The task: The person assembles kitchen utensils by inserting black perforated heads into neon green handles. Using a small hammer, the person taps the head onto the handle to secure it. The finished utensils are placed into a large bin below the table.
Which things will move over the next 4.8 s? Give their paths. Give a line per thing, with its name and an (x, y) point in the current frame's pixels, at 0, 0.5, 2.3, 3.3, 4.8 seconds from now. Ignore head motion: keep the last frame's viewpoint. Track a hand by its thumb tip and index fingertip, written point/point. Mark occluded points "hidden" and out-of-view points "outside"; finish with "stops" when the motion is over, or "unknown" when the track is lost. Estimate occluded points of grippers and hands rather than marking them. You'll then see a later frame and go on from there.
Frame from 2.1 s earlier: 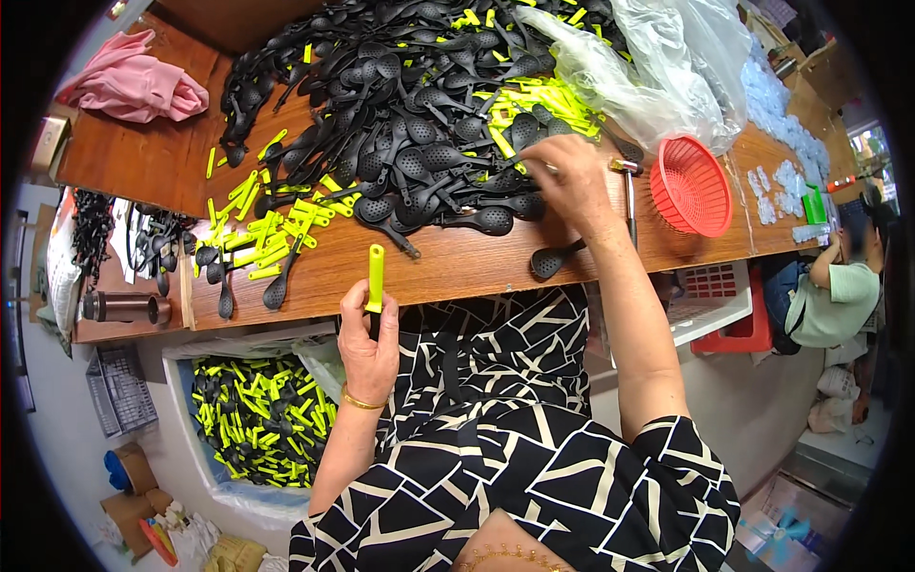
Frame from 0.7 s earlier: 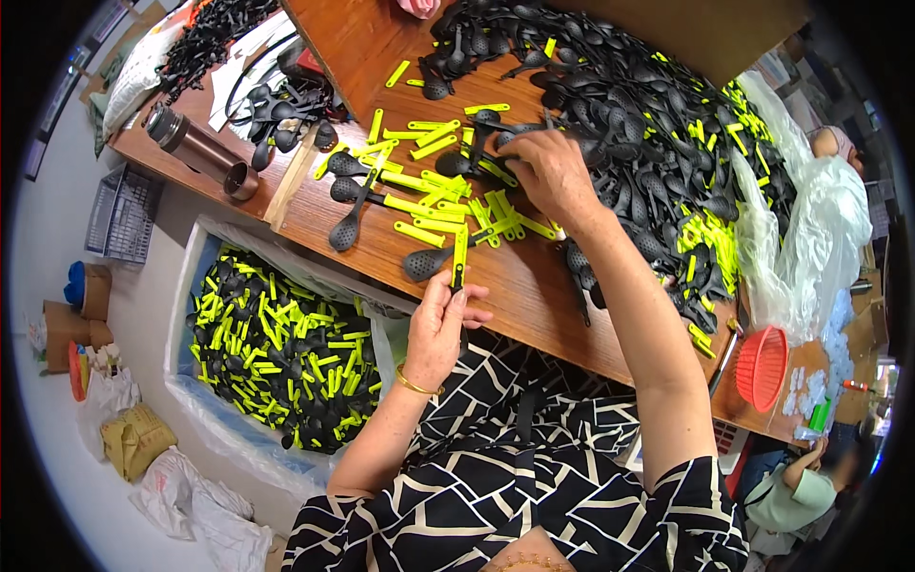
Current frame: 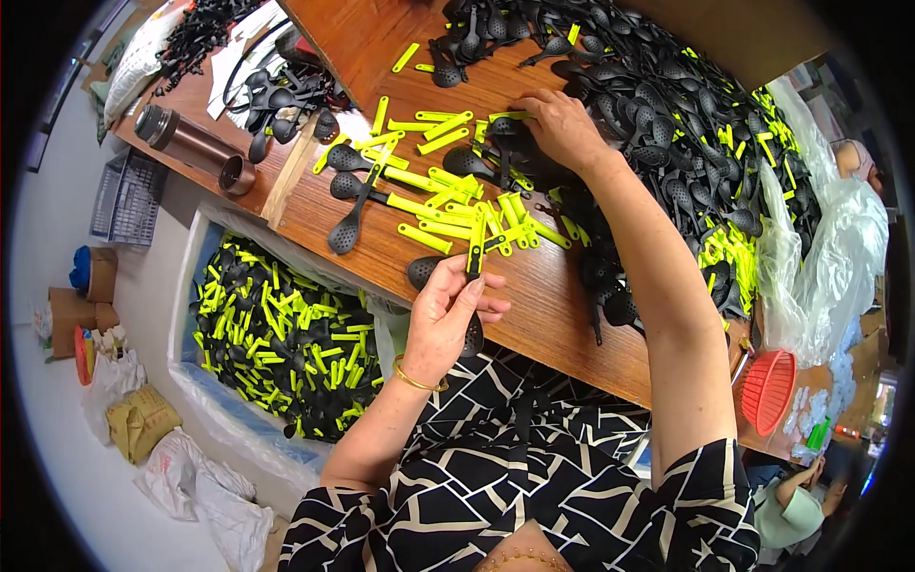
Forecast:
black slotted spoon with green handle: (473, 279) (476, 291) (485, 380) hidden hidden
neon green handle cover: (509, 116) (509, 192) (513, 363) hidden hidden
black slotted spoon with green handle: (363, 197) (363, 197) (363, 197) (363, 197) (446, 238)
left hand: (478, 283)/(483, 258) (480, 297)/(487, 269) (495, 382)/(501, 364) (331, 323)/(328, 315) (478, 279)/(479, 260)
right hand: (528, 118)/(522, 107) (534, 198)/(520, 177) (504, 372)/(502, 356) (445, 234)/(449, 225) (591, 256)/(608, 217)

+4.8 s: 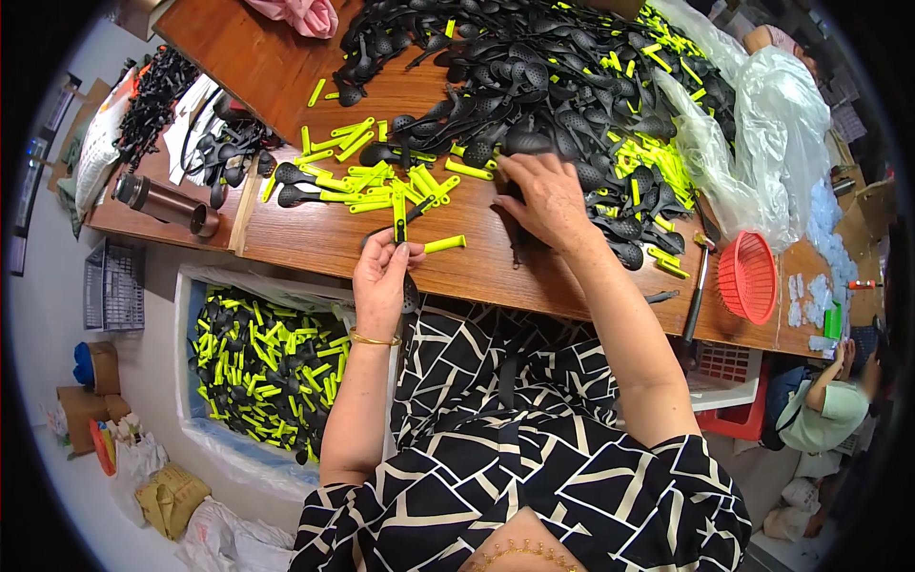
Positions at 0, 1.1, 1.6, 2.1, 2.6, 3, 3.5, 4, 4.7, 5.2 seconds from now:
black slotted spoon with green handle: (402, 243) (413, 236) (417, 224) (442, 219) (456, 248) (444, 271) (393, 361) hidden hidden hidden
neon green handle cover: hidden (486, 145) (476, 137) (454, 201) (470, 229) (460, 240) (421, 330) hidden hidden hidden
black slotted spoon with green handle: (416, 212) (416, 212) (416, 212) (416, 212) (416, 212) (416, 212) (416, 212) (416, 212) (456, 274) (466, 363)
left hand: (406, 245)/(405, 231) (414, 234)/(414, 224) (421, 225)/(422, 216) (448, 227)/(449, 209) (464, 253)/(463, 230) (454, 270)/(456, 259) (412, 352)/(406, 340) (365, 421)/(367, 418) (422, 265)/(411, 216) (458, 333)/(433, 310)
right hand: (504, 199)/(506, 161) (531, 193)/(530, 186) (491, 147)/(488, 136) (475, 193)/(465, 184) (490, 219)/(481, 211) (471, 247)/(455, 203) (412, 347)/(405, 337) (420, 257)/(410, 243) (433, 250)/(421, 241) (436, 241)/(425, 233)

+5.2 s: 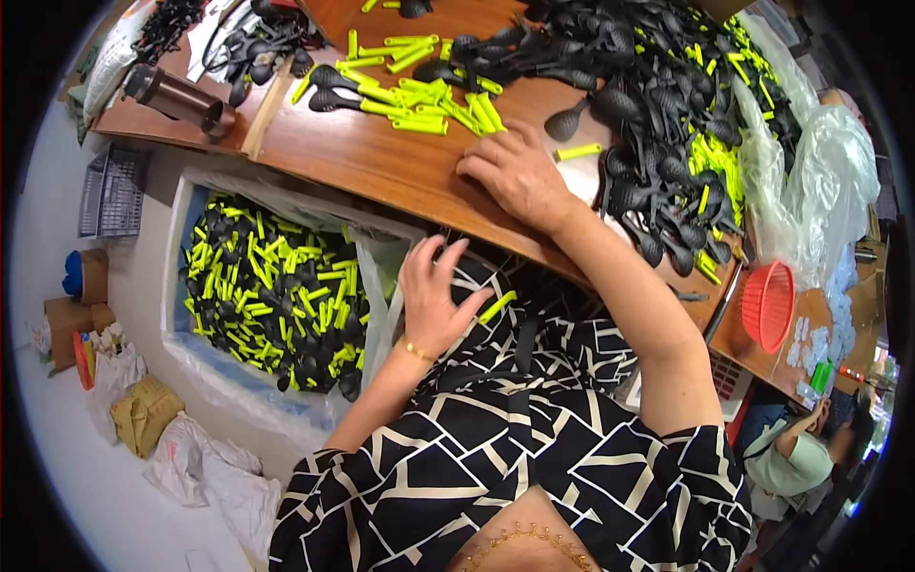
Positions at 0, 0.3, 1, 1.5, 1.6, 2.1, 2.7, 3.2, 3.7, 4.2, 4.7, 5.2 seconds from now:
black slotted spoon with green handle: (483, 316) (524, 330) hidden hidden hidden (404, 173) (447, 193) (500, 256) (496, 255) (499, 256) (487, 268) hidden
neon green handle cover: (370, 4) (370, 4) (370, 4) (364, 3) (369, 8) (413, 48) (516, 172) (551, 200) (537, 222) (521, 226) (503, 241) hidden
left hand: (482, 282)/(460, 253) (507, 286)/(510, 272) (524, 313)/(520, 306) (460, 315)/(472, 310) (436, 319)/(451, 316) (390, 213)/(396, 196) (464, 208)/(467, 184) (495, 254)/(516, 227) (508, 257)/(506, 211) (511, 257)/(514, 216) (490, 269)/(498, 247) (345, 342)/(343, 335)
right hand: (480, 178)/(469, 168) (475, 174)/(462, 163) (492, 94)/(483, 79) (384, 19)/(368, 8) (389, 11)/outside (454, 56)/(446, 53) (514, 177)/(521, 150) (551, 201)/(555, 183) (534, 219)/(532, 175) (516, 228)/(508, 190) (498, 244)/(493, 220) (509, 154)/(516, 138)

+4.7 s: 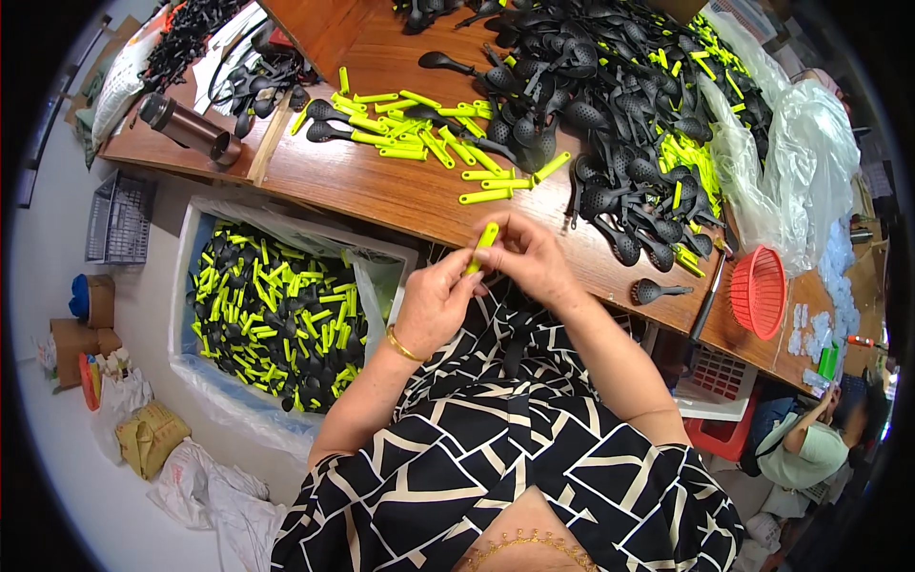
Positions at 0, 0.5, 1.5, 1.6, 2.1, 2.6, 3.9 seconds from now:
black slotted spoon head: (493, 147) (501, 150) (514, 154) (524, 158) (533, 128) (531, 140) (535, 243)
neon green handle: (486, 174) (486, 174) (536, 168) (566, 163) (595, 189) (579, 190) (588, 234)
left hand: (475, 275)/(482, 255) (348, 360)/(345, 353) (483, 146)/(491, 136) (498, 154)/(503, 142) (511, 154)/(505, 141) (532, 149)/(532, 143) (538, 243)/(544, 228)
right hand: (480, 250)/(475, 229) (488, 170)/(495, 156) (543, 180)/(549, 171) (572, 177)/(576, 170) (590, 200)/(587, 197) (572, 197)/(566, 189) (577, 240)/(572, 227)

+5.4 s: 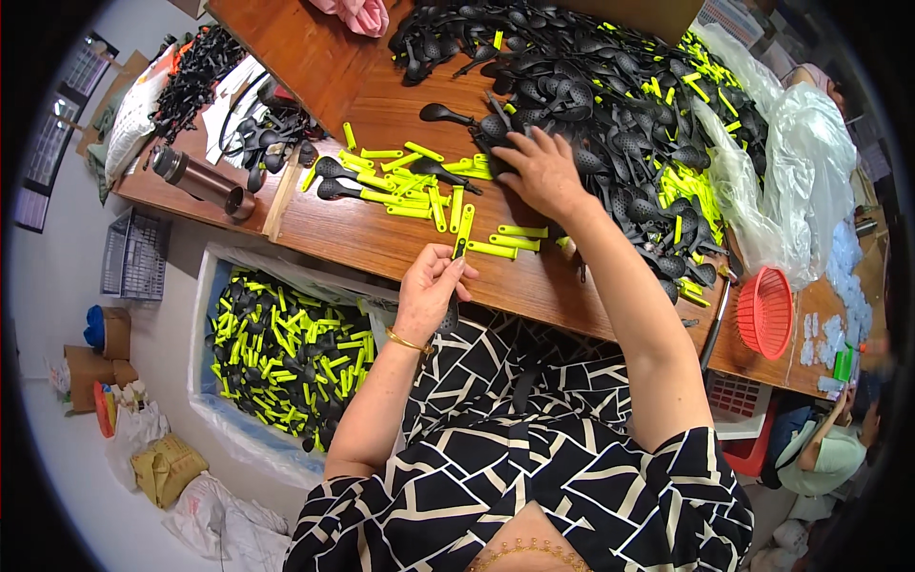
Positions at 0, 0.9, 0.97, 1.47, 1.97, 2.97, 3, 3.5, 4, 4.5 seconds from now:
left hand: (461, 261)/(461, 257) (465, 258)/(467, 254) (464, 258)/(467, 253) (463, 258)/(465, 252) (462, 259)/(463, 254) (466, 247)/(466, 240) stops
right hand: (512, 173)/(501, 148) (556, 150)/(554, 149) (554, 144)/(553, 142) (558, 156)/(554, 136) (600, 178)/(591, 176) (560, 121)/(544, 96) (566, 115)/(550, 92) (593, 125)/(582, 124) (574, 134)/(558, 109) (567, 157)/(548, 149)

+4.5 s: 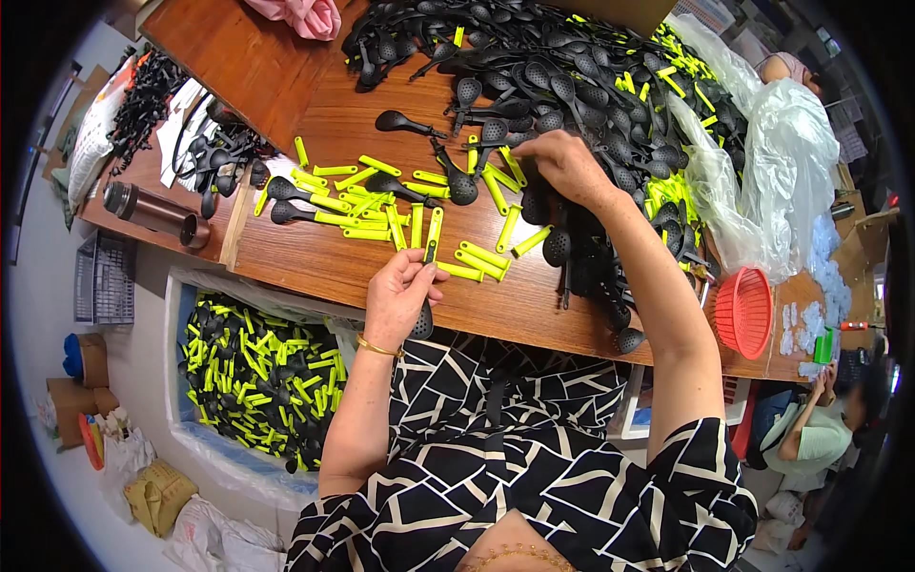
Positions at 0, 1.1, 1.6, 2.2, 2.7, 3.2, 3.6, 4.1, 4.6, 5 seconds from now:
black slotted spoon head: (425, 305) (422, 305) (459, 316) (470, 322) (469, 324) (462, 322) (441, 347) hidden hidden hidden
neon green handle: (433, 235) (437, 231) (472, 232) (490, 282) hidden hidden hidden hidden hidden hidden
neon green handle cover: hidden (486, 189) (487, 259) (503, 304) (493, 315) (490, 306) (460, 338) hidden hidden hidden
left hand: (433, 267)/(433, 256) (431, 267)/(431, 252) (470, 273)/(471, 256) (481, 312)/(487, 287) (486, 320)/(488, 300) (476, 316)/(475, 306) (455, 346)/(454, 337) (334, 420)/(328, 418) (335, 311)/(331, 298) (455, 263)/(457, 252)
right hand: (536, 163)/(516, 155) (503, 187)/(499, 177) (485, 266)/(483, 252) (523, 304)/(492, 284) (511, 310)/(502, 295) (502, 310)/(488, 290) (468, 337)/(471, 322) (525, 217)/(536, 210) (509, 216)/(518, 211) (499, 217)/(497, 207)

